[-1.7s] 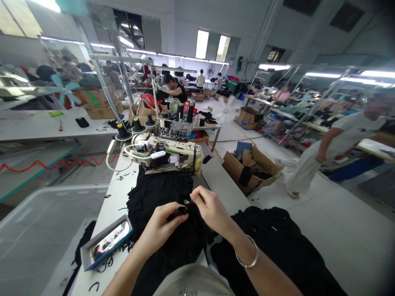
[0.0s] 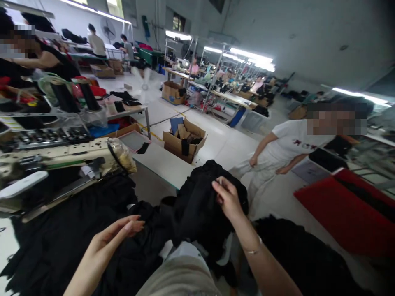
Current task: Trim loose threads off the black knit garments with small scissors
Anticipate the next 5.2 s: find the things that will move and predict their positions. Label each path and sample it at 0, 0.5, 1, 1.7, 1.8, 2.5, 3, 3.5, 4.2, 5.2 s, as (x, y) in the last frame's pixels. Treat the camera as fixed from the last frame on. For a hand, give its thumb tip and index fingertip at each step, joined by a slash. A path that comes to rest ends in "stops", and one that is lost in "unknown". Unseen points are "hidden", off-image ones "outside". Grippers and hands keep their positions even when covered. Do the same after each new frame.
small thread snips: (219, 184) (242, 175) (193, 188) (141, 224) (136, 225) (132, 230) (133, 226) (140, 217) (108, 246) (143, 230)
black knit garment: (201, 206) (210, 194) (210, 194) hidden hidden hidden hidden hidden hidden hidden
black knit garment: (148, 234) (148, 234) (134, 243) (120, 251) (115, 248) outside (98, 295) (99, 291) outside (134, 261)
left hand: (135, 223)/(140, 217) (132, 228)/(130, 227) (121, 231)/(120, 227) (113, 234)/(112, 236) (103, 234)/(102, 236) (109, 246)/(109, 226) (98, 244)/(103, 237) (97, 248)/(92, 247) (89, 266)/(73, 283) (126, 236)/(120, 241)
right hand: (214, 180)/(218, 187) (235, 172)/(236, 169) (187, 188)/(185, 187) (135, 229)/(133, 215) (133, 226)/(130, 212) (121, 238)/(118, 239) (117, 236)/(109, 212) (120, 228)/(122, 226) (104, 254)/(105, 257) (130, 243)/(140, 234)

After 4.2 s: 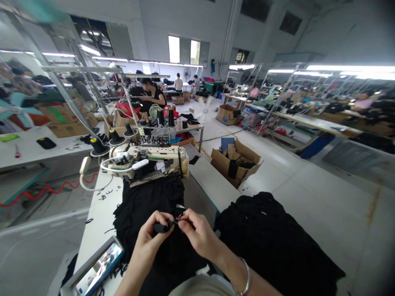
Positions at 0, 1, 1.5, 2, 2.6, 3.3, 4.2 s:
small thread snips: (181, 219) (199, 223) (366, 214) (296, 199) (192, 204) (183, 210) (177, 202)
black knit garment: (176, 249) (189, 246) (309, 195) (265, 224) hidden hidden hidden
black knit garment: hidden hidden (168, 193) (169, 193) (164, 207) (172, 226) (165, 229)
left hand: (173, 224)/(164, 229) (190, 220)/(185, 222) (170, 188)/(169, 186) (174, 186)/(173, 187) (142, 199)/(146, 197) (174, 214)/(170, 197) (167, 214)/(170, 213)
right hand: (180, 222)/(179, 226) (191, 228)/(197, 226) (345, 197)/(364, 202) (281, 187)/(286, 186) (177, 204)/(176, 202) (173, 212)/(180, 222) (170, 201)/(172, 216)

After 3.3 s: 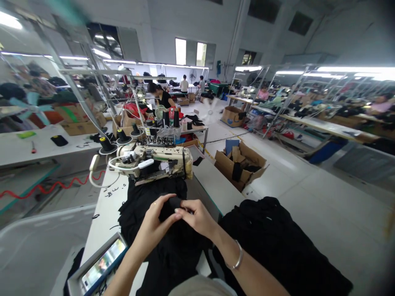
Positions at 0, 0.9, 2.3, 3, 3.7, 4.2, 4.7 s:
small thread snips: (187, 210) (182, 203) (176, 213) (187, 222) (197, 231) (248, 214) (294, 199)
black knit garment: (176, 226) (169, 229) (169, 240) (179, 240) (183, 243) (222, 232) (259, 222)
left hand: (178, 215)/(175, 197) (172, 214)/(175, 214) (170, 216)/(172, 217) (180, 216)/(180, 222) (189, 233)/(191, 234) (155, 193)/(153, 194) (156, 194)/(156, 194)
right hand: (177, 212)/(184, 223) (175, 201)/(177, 216) (174, 215)/(168, 220) unknown

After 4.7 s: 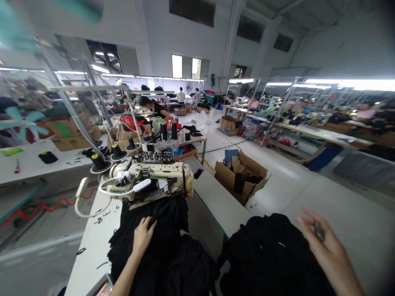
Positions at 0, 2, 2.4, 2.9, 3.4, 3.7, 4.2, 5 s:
small thread snips: (317, 229) outside (210, 246) (200, 259) (204, 249) (208, 246) (200, 238) (192, 263)
black knit garment: (157, 230) (182, 277) (167, 260) (162, 277) (179, 287) (183, 289) outside outside
left hand: (154, 219)/(154, 218) (167, 228)/(164, 216) (146, 232)/(148, 224) (148, 228)/(149, 215) (177, 255)/(174, 254) (184, 259)/(187, 243) (187, 264)/(188, 261) (180, 265)/(185, 255)
right hand: (290, 217)/(289, 209) outside/(221, 288) (192, 248)/(195, 252) (181, 275)/(174, 235) (187, 251)/(182, 260) (189, 246)/(189, 252) (190, 236)/(190, 239) (188, 272)/(184, 262)

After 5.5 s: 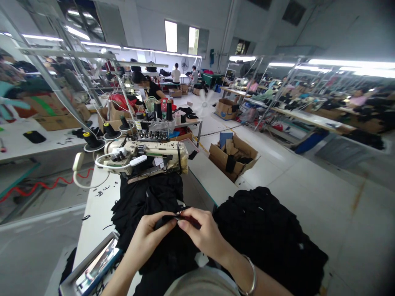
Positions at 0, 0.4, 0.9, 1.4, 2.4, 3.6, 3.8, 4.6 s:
small thread snips: (185, 218) (192, 219) (222, 198) (243, 183) (200, 192) (211, 201) (213, 199) (220, 194)
black knit garment: (173, 245) (178, 242) (239, 234) (291, 227) hidden hidden hidden hidden
black knit garment: hidden hidden (154, 201) (160, 203) (178, 215) (175, 212) (181, 221) (192, 227)
left hand: (176, 220)/(181, 217) (185, 217)/(189, 213) (155, 192)/(153, 189) (162, 198)/(160, 197) (173, 196)/(175, 190) (164, 199)/(152, 177) (184, 208)/(185, 192) (178, 207)/(187, 207)
right hand: (180, 223)/(177, 221) (185, 221)/(185, 218) unknown

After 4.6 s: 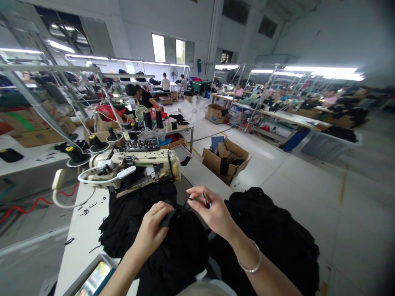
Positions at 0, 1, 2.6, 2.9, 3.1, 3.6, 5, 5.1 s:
small thread snips: (206, 200) (184, 217) (337, 229) (258, 227) (225, 227) (206, 210) (218, 216) (219, 213)
black knit garment: (180, 238) (174, 245) (261, 234) hidden hidden hidden hidden hidden
black knit garment: hidden hidden (181, 245) (177, 244) (178, 247) (179, 240) (190, 244) (194, 240)
left hand: (167, 218)/(176, 217) (172, 217)/(173, 214) (177, 232)/(177, 231) (172, 239)/(173, 238) (173, 228)/(172, 230) (174, 218)/(169, 222) (185, 230)/(188, 223) (181, 243)/(183, 236)
right hand: (191, 201)/(187, 192) (187, 220)/(182, 218) (317, 218)/(324, 213) unknown

